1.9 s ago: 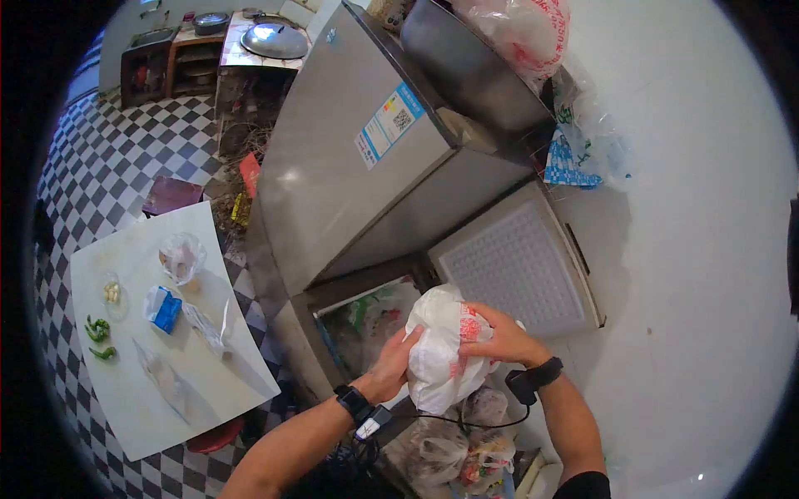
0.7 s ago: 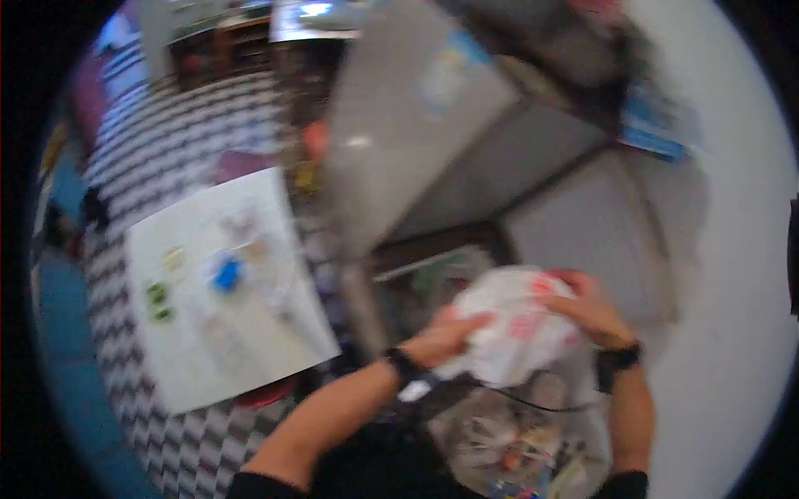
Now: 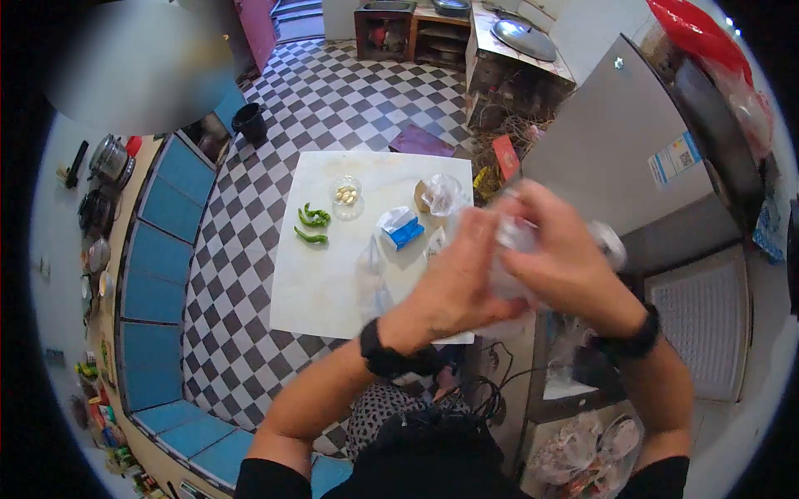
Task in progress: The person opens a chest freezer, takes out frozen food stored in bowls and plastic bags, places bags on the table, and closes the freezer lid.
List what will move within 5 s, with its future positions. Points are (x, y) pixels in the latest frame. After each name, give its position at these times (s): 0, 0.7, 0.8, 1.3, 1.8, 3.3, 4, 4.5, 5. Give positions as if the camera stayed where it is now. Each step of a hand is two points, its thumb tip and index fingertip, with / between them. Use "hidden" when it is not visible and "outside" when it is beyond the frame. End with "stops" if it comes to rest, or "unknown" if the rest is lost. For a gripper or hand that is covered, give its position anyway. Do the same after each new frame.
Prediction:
white plastic bag with red print: (518, 256) (310, 271) (317, 272) (341, 263) stops
left hand: (516, 295)/(506, 212) (301, 270)/(301, 268) (304, 270)/(305, 268) (325, 291)/(322, 295) (543, 295)/(544, 285) (548, 312)/(552, 300) stops
right hand: (509, 244)/(516, 219) (612, 280)/(611, 271) (633, 310)/(631, 304) (620, 354)/(617, 356) (537, 354)/(535, 353) (534, 319)/(532, 310) (525, 369)/(519, 365) (525, 343)/(524, 336) (539, 369)/(534, 366)

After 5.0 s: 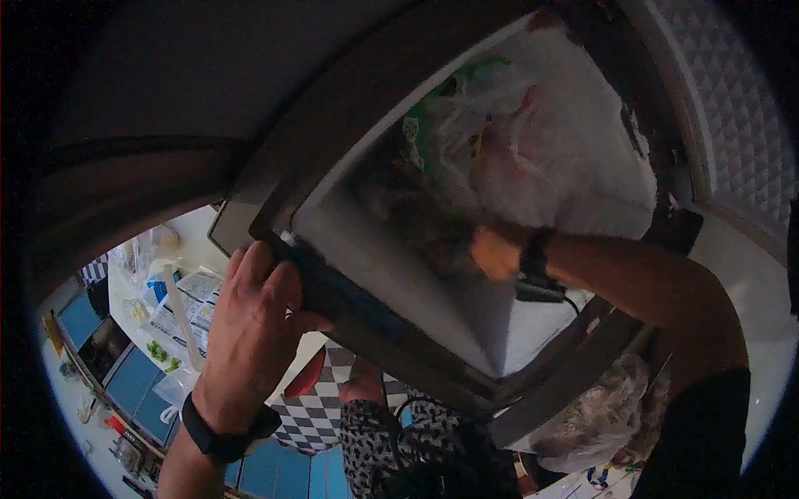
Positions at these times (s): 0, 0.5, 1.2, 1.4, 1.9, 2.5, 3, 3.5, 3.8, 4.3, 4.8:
translucent bag with green print: (433, 127) (433, 127) (433, 127) (433, 127) (433, 127) (433, 127) (433, 127) (401, 159) (359, 193) (403, 161) (403, 161)
translucent bag with red print: (522, 150) (522, 150) (522, 150) (522, 150) (518, 190) (516, 217) (508, 255) (540, 248) stops
small pink wrapped lump of meat: hidden hidden hidden hidden hidden hidden (504, 176) (504, 176) (504, 176) (513, 162) (483, 205)
left hand: (318, 326)/(289, 301) (318, 322)/(289, 295) (317, 321)/(290, 292) (317, 326)/(289, 297) (317, 328)/(292, 290) (323, 331)/(296, 286) (322, 332)/(300, 295) (324, 328)/(297, 286) (329, 326)/(303, 295) stops
right hand: (481, 261)/(470, 252) (448, 263)/(438, 246) (421, 239)/(414, 228) (460, 206)/(449, 176) (548, 230)/(542, 214) (483, 197)/(495, 194) (456, 262)/(465, 253) (415, 190)/(411, 179) (376, 228)/(359, 214) (504, 149)/(512, 141) (484, 177)/(508, 168)

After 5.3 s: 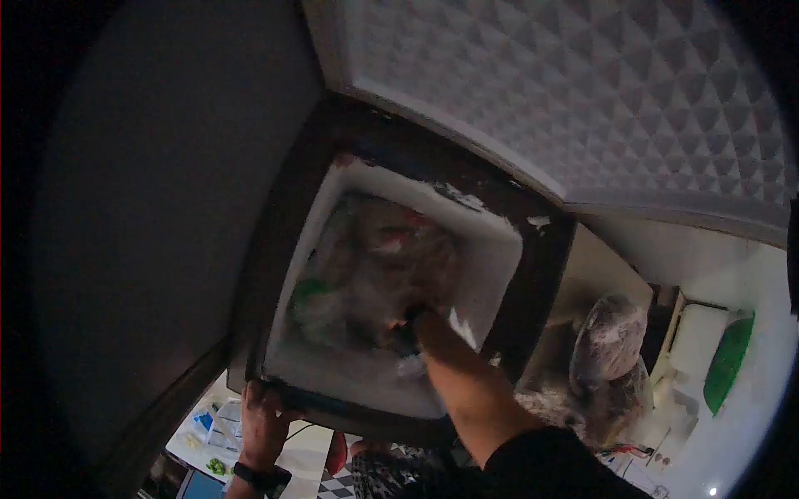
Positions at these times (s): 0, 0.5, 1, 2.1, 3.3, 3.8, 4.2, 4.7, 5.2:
clear printed bag of steamed buns: (391, 230) (391, 230) (391, 230) (391, 230) (393, 234) (398, 243) (398, 247) (414, 351) outside
small whitish wrapped food lump: (432, 268) (420, 302) hidden hidden hidden hidden hidden hidden hidden
left hand: (300, 418)/(282, 406) (300, 417)/(284, 408) (301, 420)/(282, 411) (299, 417)/(283, 407) (297, 418)/(281, 409) (298, 418)/(282, 408) (297, 420)/(279, 406) (293, 418)/(275, 400) outside
right hand: (399, 266)/(431, 251) (384, 275)/(417, 262) (344, 278)/(376, 259) (419, 254)/(442, 243) (405, 256)/(420, 251) (399, 275)/(412, 270) (420, 277)/(430, 281) (465, 344)/(467, 343) outside

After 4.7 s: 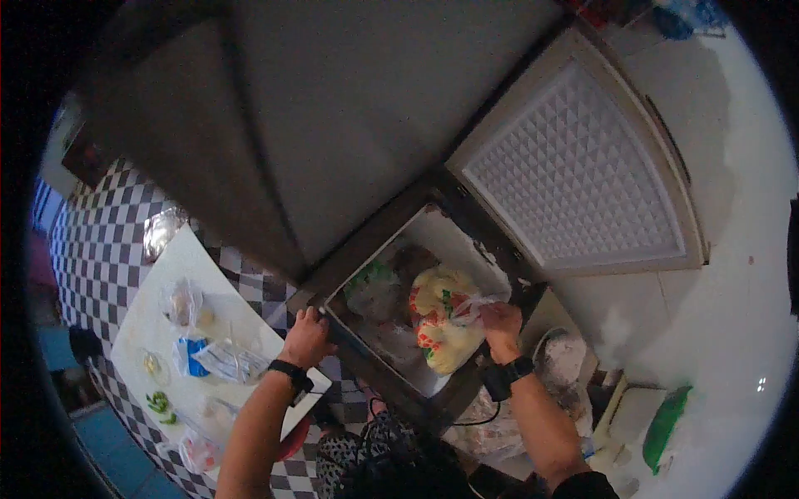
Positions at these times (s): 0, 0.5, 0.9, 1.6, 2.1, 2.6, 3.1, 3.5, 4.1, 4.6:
clear printed bag of steamed buns: (446, 317) (468, 347) (303, 458) (251, 429) (224, 401) (248, 407) stops
clear food bag with red and green print: hidden (560, 423) (560, 423) (560, 423) (560, 423) (560, 423) (560, 423) (566, 417) (588, 416) (446, 288)
left hand: (331, 347)/(324, 328) (215, 429)/(213, 426) outside outside outside outside/(246, 493) outside (486, 452)/(490, 435) (338, 378)/(335, 364) (260, 420)/(254, 410)
right hand: (481, 310)/(481, 313) (527, 345)/(523, 335) outside (225, 427)/(231, 421) (221, 411)/(233, 412) (263, 445)/(255, 460) (538, 492)/(536, 480) (586, 438)/(596, 428) (646, 403)/(645, 396) (457, 295)/(458, 299)

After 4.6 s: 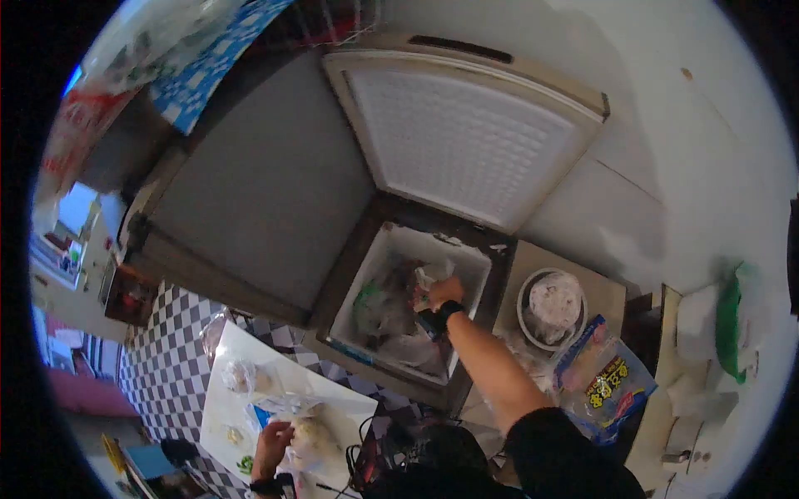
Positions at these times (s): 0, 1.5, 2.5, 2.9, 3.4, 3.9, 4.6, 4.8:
small clear bag of pale frozen meat: (554, 301) (453, 308) hidden hidden hidden hidden hidden hidden
large clear bag of frozen pieces: (524, 368) (524, 368) (471, 348) (400, 308) (420, 330) stops
blue and yellow food package: (603, 380) (603, 380) (603, 380) (603, 380) (603, 380) (606, 402) (450, 281) (378, 307)
left hand: (290, 430)/(288, 425) (321, 395)/(319, 389) (314, 397)/(313, 391) (303, 404)/(302, 399) (337, 380)/(339, 377) (339, 366)/(339, 363) (281, 477)/(280, 474) (285, 481)/(283, 479)
right hand: (432, 286)/(437, 289) (454, 308)/(468, 307) (495, 332)/(494, 309) (395, 321)/(395, 315) (586, 347)/(593, 349) (637, 415)/(639, 410) (448, 338)/(453, 325) (380, 330)/(376, 321)

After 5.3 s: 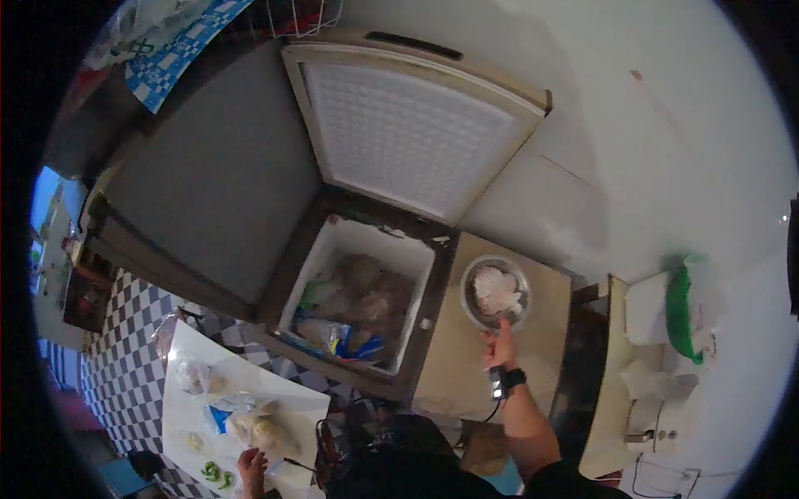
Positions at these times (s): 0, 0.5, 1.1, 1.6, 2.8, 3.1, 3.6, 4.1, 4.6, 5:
blue and yellow food package: (337, 338) (337, 338) (321, 331) (341, 340) hidden hidden hidden (366, 345) stops
steel bowl of frozen meat: (496, 293) (378, 288) (368, 292) stops
chest freezer lid: (409, 131) (409, 131) (409, 131) (409, 131) (330, 313) (334, 315) (333, 309) (328, 304) (353, 205) (377, 156)
left hand: (258, 453)/(256, 449) (264, 409)/(262, 402) (267, 452)/(263, 448) (272, 488)/(265, 484) outside outside outside outside outside (248, 479)/(247, 475)
right hand: (498, 319)/(491, 326) (397, 312)/(394, 315) (326, 342)/(328, 343) (346, 333)/(350, 334) (333, 377)/(328, 358) (325, 393)/(321, 377) (335, 385)/(334, 364) (336, 376)/(339, 363) (375, 238)/(375, 206) (417, 122)/(429, 105)

